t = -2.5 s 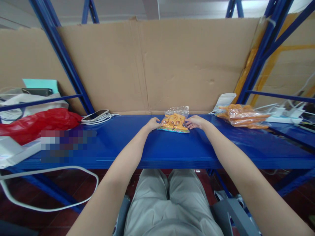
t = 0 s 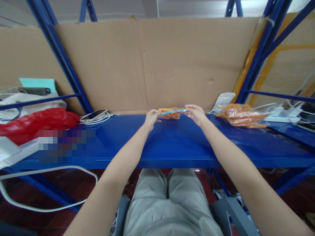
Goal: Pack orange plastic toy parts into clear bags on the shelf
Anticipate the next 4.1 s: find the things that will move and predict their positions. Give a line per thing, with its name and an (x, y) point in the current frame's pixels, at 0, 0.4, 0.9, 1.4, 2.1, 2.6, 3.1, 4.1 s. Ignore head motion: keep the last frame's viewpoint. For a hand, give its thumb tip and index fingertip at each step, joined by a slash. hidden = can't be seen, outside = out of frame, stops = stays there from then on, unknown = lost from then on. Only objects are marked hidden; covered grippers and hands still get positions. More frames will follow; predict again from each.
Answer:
clear plastic bag with colorful header: (171, 113) (172, 110) (171, 115) (173, 118) (174, 115) (174, 110) (174, 118) (179, 115)
bunch of orange plastic toy parts: (171, 114) (172, 112) (172, 115) (173, 117) (174, 115) (173, 111) (174, 118) (179, 116)
left hand: (162, 110)/(159, 113) (167, 111)/(164, 114) (162, 110)/(165, 116) (167, 119)/(168, 121) (167, 114)/(169, 116) (169, 116)/(173, 115) (170, 119)/(171, 123) (171, 112)/(174, 118)
right hand: (185, 108)/(185, 106) (185, 105)/(183, 104) (184, 107)/(184, 107) (187, 112)/(185, 115) (183, 111)/(182, 113) (180, 107)/(180, 109) (179, 115)/(177, 121) (184, 110)/(181, 112)

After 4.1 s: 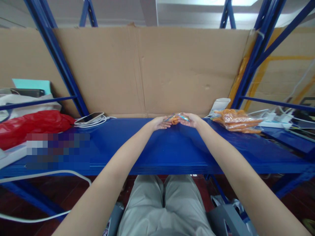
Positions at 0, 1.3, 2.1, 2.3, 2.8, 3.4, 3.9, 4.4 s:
clear plastic bag with colorful header: (176, 119) (177, 116) (169, 101) (168, 105) (170, 120) (172, 124) (172, 122) (182, 113)
left hand: (168, 116)/(171, 122) (168, 109)/(174, 115) (153, 97)/(160, 94) (151, 101)/(159, 99) (159, 109)/(166, 110) (164, 122)/(167, 122) (161, 112)/(163, 115) (181, 130)/(183, 113)
right hand: (182, 114)/(178, 116) (185, 111)/(184, 111) (184, 115)/(178, 121) (183, 115)/(178, 118) (190, 105)/(183, 110) (181, 110)/(181, 112) (187, 110)/(185, 111) (199, 108)/(197, 108)

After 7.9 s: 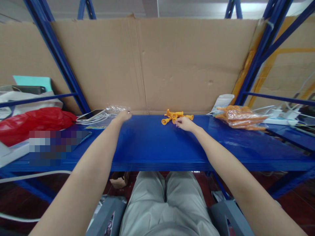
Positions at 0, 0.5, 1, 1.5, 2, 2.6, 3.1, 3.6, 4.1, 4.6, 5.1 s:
clear plastic bag with colorful header: (240, 113) (240, 113) (241, 115) (230, 110) (180, 111) (174, 113) (171, 115) (170, 115) (173, 115) (173, 115) (163, 113)
bunch of orange plastic toy parts: (239, 114) (239, 114) (240, 116) (231, 111) (179, 111) (174, 112) (172, 113) (171, 113) (173, 114) (173, 114) (163, 113)
left hand: (131, 112)/(132, 113) (148, 113)/(151, 111) (153, 120)/(157, 118) (154, 121)/(157, 118) (161, 111)/(166, 116) (162, 110)/(166, 109) (166, 113)/(165, 110) (168, 114)/(165, 110) (168, 116)/(166, 111) (166, 115)/(165, 111) (159, 114)/(159, 109)
right hand: (176, 123)/(175, 126) (199, 108)/(198, 108) (232, 115)/(220, 112) (219, 101)/(209, 103) (196, 98)/(196, 106) (194, 101)/(197, 112) (189, 105)/(190, 109) (183, 107)/(186, 106) (190, 108)/(192, 108) (193, 109)/(191, 109) (171, 113)/(170, 113)

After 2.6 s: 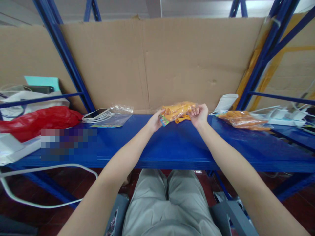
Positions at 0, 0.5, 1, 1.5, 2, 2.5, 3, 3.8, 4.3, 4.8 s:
clear plastic bag with colorful header: (178, 112) (175, 114) (174, 114) (177, 115) (177, 114) (167, 113) (171, 114) (172, 107) (171, 103) (170, 102)
bunch of orange plastic toy parts: (177, 111) (176, 112) (174, 113) (177, 113) (177, 113) (167, 113) (172, 113) (171, 109) (171, 107) (169, 109)
left hand: (165, 110)/(169, 108) (170, 112)/(169, 109) (171, 113)/(168, 109) (171, 115)/(169, 110) (169, 115)/(169, 110) (163, 113)/(162, 108) (162, 111)/(168, 116) (161, 102)/(163, 103) (163, 94)/(163, 97) (160, 91)/(162, 90)
right hand: (197, 101)/(200, 112) (192, 104)/(193, 109) (186, 106)/(189, 105) (194, 108)/(195, 108) (197, 108)/(194, 108) (174, 112)/(173, 112) (178, 115)/(180, 112) (180, 101)/(179, 99) (179, 93)/(181, 93) unknown

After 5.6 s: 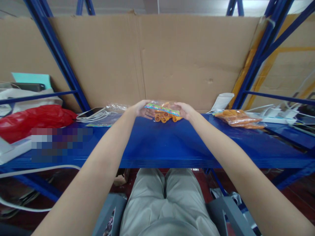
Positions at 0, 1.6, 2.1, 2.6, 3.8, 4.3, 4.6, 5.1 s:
clear plastic bag with colorful header: (164, 109) (162, 63) (158, 81) (159, 91) (166, 101) (174, 90) (173, 79) (113, 85)
bunch of orange plastic toy parts: (162, 115) (157, 119) stops
left hand: (154, 100)/(154, 104) (142, 57)/(144, 56) (145, 67)/(150, 71) (150, 81)/(150, 83) (153, 91)/(150, 93) (175, 120)/(178, 103) (172, 109)/(183, 97) (129, 106)/(131, 98)
right hand: (173, 103)/(172, 104) (182, 57)/(180, 57) (173, 68)/(171, 72) (173, 83)/(171, 80) (180, 81)/(177, 87) (188, 74)/(184, 79) (193, 72)/(188, 74) (188, 91)/(188, 90)

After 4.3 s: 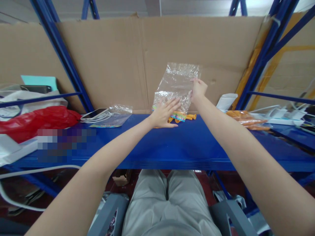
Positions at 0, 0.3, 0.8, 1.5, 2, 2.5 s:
clear plastic bag with colorful header: (114, 116) (114, 116) (114, 116) (114, 116) (120, 116) (120, 117)
clear plastic bag with colorful header: (176, 90) (175, 80) (117, 86) (118, 113) (121, 112) (122, 115)
left hand: (177, 121)/(181, 104) (175, 110)/(185, 98) (132, 107)/(134, 99) (115, 123)/(120, 120) (113, 120)/(120, 115) (123, 126)/(124, 126)
right hand: (191, 75)/(187, 79) (196, 72)/(191, 75) (190, 91)/(191, 91) (183, 121)/(181, 120) stops

